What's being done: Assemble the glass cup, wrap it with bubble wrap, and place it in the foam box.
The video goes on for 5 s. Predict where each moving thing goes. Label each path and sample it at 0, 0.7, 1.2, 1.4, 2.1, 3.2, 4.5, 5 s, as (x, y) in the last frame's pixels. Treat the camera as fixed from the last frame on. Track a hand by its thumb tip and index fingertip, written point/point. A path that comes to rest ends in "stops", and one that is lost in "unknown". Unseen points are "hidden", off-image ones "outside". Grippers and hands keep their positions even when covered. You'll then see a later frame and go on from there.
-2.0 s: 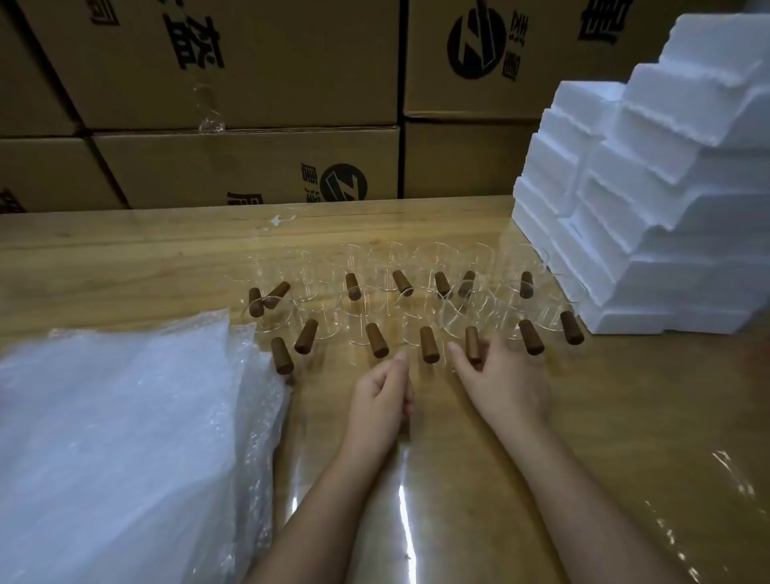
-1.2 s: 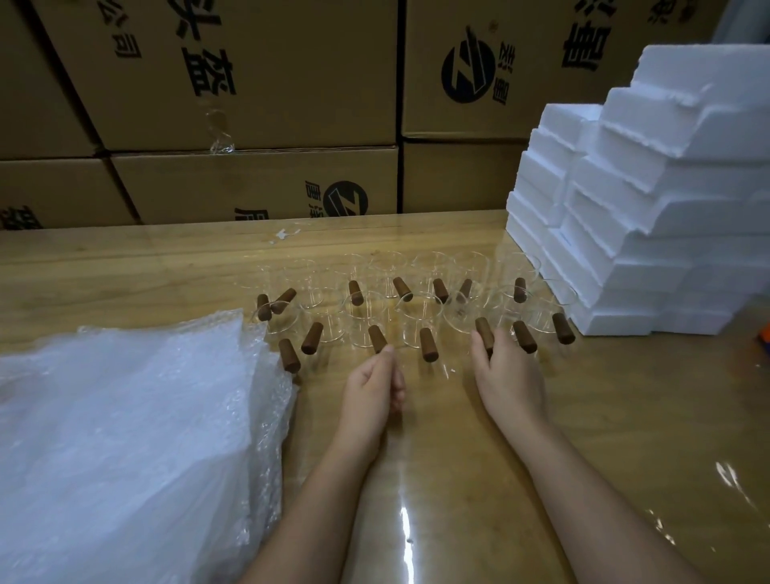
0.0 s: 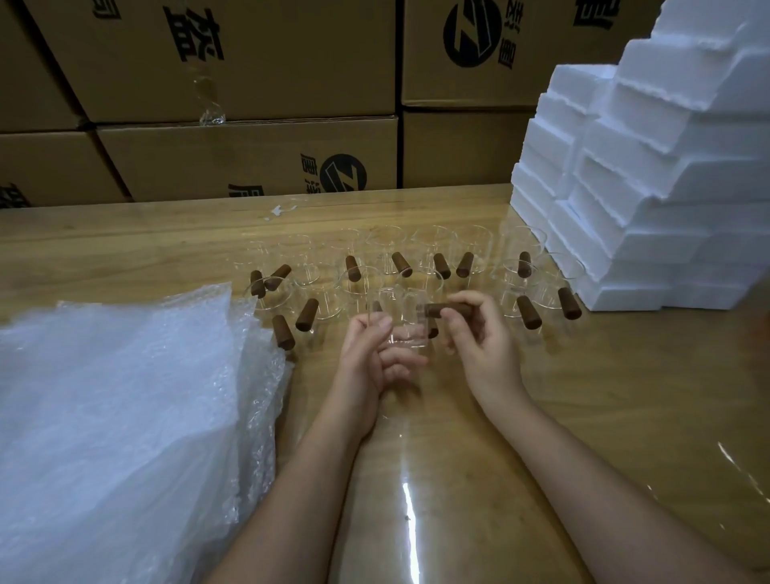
glass cup with wooden handle: (405, 317) (391, 298) (421, 293) (422, 291) (414, 297) (418, 301) (414, 302) (405, 308)
left hand: (389, 320)/(393, 319) (400, 315)/(358, 296) (393, 310)/(391, 298) (397, 313)/(406, 312) (398, 315)/(385, 304) (425, 327)/(397, 296) (395, 315)/(382, 292) (430, 331)/(378, 282)
right hand: (443, 313)/(446, 300) (422, 328)/(428, 297) (441, 311)/(434, 293) (451, 303)/(429, 296) (428, 318)/(433, 308) (475, 287)/(461, 290) (471, 287)/(452, 306) (459, 302)/(446, 300)

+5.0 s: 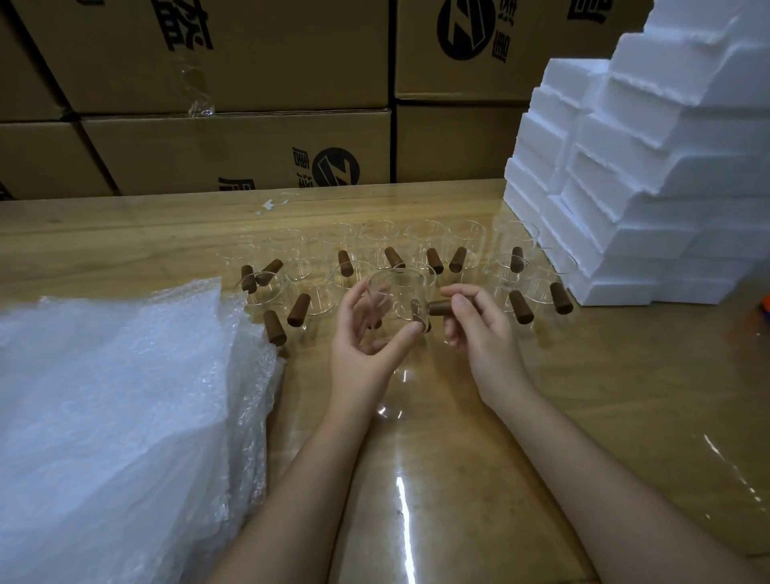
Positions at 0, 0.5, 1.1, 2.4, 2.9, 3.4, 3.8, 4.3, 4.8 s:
glass cup with wooden handle: (397, 303) (402, 298) (416, 305) (409, 317) (389, 308) (398, 333) (390, 342) (386, 348) (393, 341)
left hand: (422, 326)/(370, 277) (420, 327)/(374, 272) (421, 327)/(393, 283) (433, 343)/(399, 288) (408, 323)/(376, 292) (427, 341)/(398, 301) (412, 332)/(393, 300) (395, 324)/(391, 303) (341, 312)/(383, 301)
right hand: (451, 297)/(438, 295) (453, 299)/(441, 285) (461, 298)/(454, 296) (392, 334)/(401, 287) (389, 359)/(371, 325) (452, 309)/(439, 318) (429, 313)/(427, 353) (426, 321)/(432, 351) (419, 321)/(397, 310)

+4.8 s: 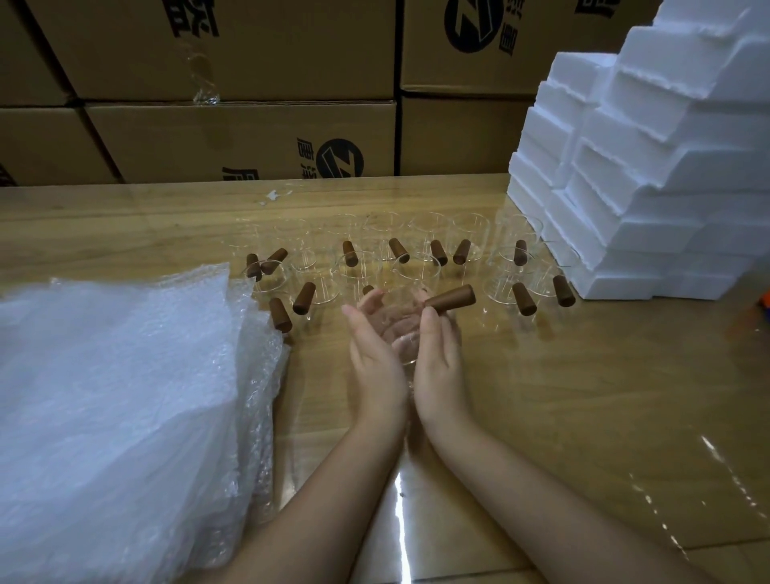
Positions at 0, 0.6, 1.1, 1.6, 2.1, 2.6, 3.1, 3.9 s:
glass cup with wooden handle: (398, 329) (411, 323) (390, 308) (397, 306) (418, 319) (424, 317) (398, 319) (417, 352)
left hand: (347, 300)/(388, 289) (415, 311)/(414, 290) (395, 300)/(379, 278) (445, 317)/(389, 272) (458, 335)/(408, 276) (461, 334)/(415, 278) (429, 315)/(391, 285) (406, 298)/(424, 308)
right hand: (424, 309)/(402, 298) (441, 296)/(402, 306) (414, 313)/(384, 304) (425, 302)/(408, 282) (436, 291)/(397, 296) (452, 294)/(425, 307) (436, 299)/(430, 269) (427, 294)/(425, 340)

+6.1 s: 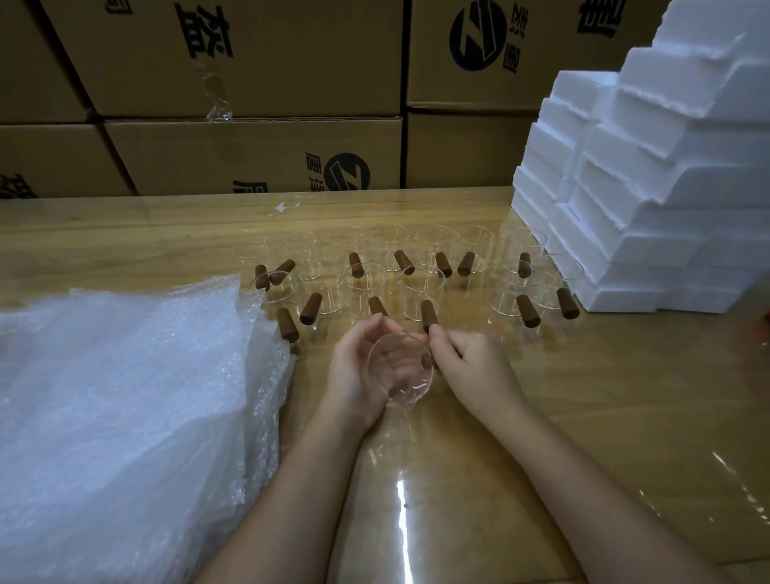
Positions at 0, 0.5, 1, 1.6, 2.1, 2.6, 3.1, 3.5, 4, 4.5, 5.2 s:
bubble wrap bag: (123, 408) (123, 408) (123, 408) (161, 391) (327, 256) (392, 263) (405, 281) (395, 230) (493, 229) (452, 304) (429, 299)
left hand: (394, 321)/(416, 337) (354, 305)/(393, 326) (335, 292)/(314, 275) (185, 373)/(175, 388) (302, 311)/(337, 319) (329, 201)/(343, 173) (305, 185)/(306, 184) (292, 137)/(309, 146) (388, 205)/(353, 206) (373, 202)/(380, 213) (299, 181)/(313, 201)
right hand: (429, 325)/(450, 376) (425, 342)/(425, 354) (441, 330)/(439, 363) (449, 337)/(461, 367) (451, 298)/(450, 267) (480, 249)/(473, 247) (507, 214)/(504, 220) (532, 176)/(501, 195) (575, 166)/(594, 148) (491, 221)/(489, 194) (517, 182)/(511, 214)

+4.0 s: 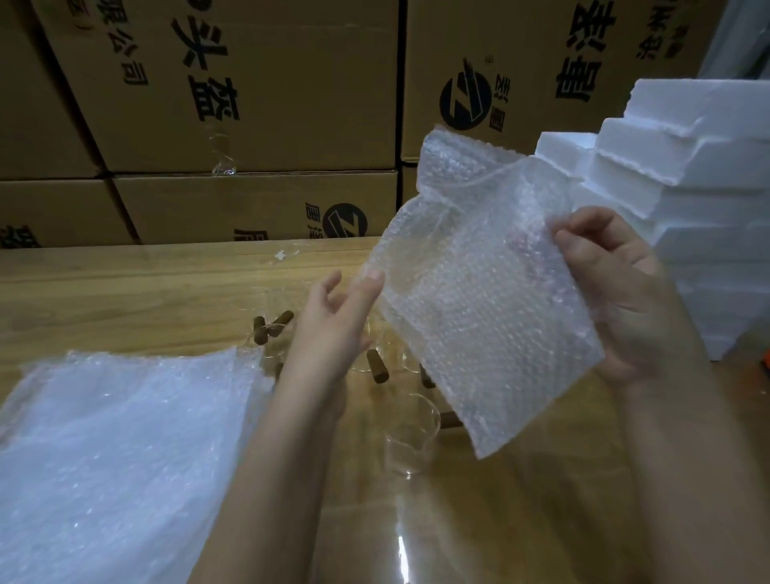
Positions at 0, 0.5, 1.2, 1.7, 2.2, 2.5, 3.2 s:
bubble wrap bag: (487, 289) (450, 362) (427, 356) (461, 301) (428, 316) (430, 321) (448, 379)
left hand: (386, 271)/(351, 266) (371, 269)/(378, 281) (300, 250)/(313, 267) (540, 389)/(491, 316) (331, 253)/(339, 261) (359, 241)/(363, 249) (425, 279)/(425, 283)
right hand: (561, 243)/(578, 230) (485, 292)/(482, 257) (508, 248)/(504, 278) (453, 263)/(472, 240) (492, 260)/(516, 216) (455, 273)/(479, 193) (372, 393)/(350, 330)

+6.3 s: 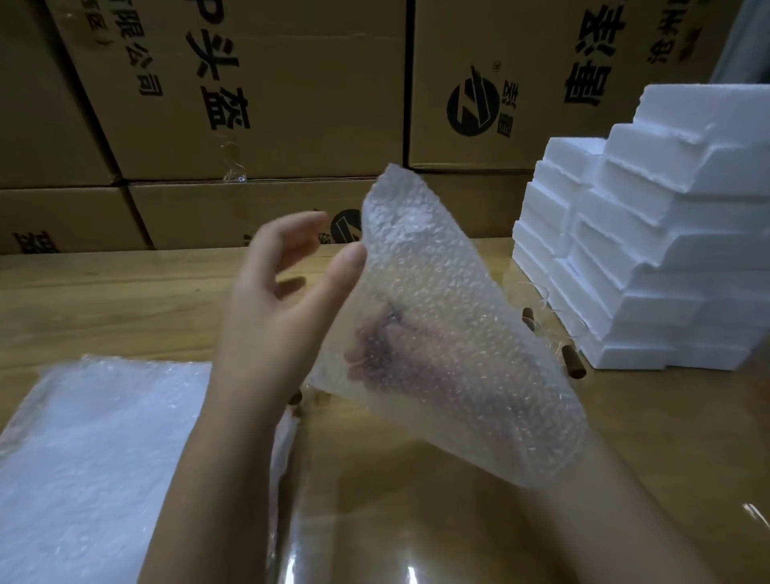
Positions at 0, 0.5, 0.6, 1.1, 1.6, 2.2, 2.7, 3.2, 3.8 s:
glass cup with wooden handle: hidden (381, 339) (381, 338) (399, 345) (418, 352) hidden hidden hidden hidden
bubble wrap bag: hidden (458, 350) (458, 349) (459, 411) (441, 406) (450, 399) (422, 356) (394, 314) (427, 305)
left hand: (369, 249)/(346, 209) (375, 268)/(390, 271) (375, 270)/(390, 269) (380, 273)/(399, 292) (440, 291)/(461, 307) (470, 367)/(442, 253) unknown

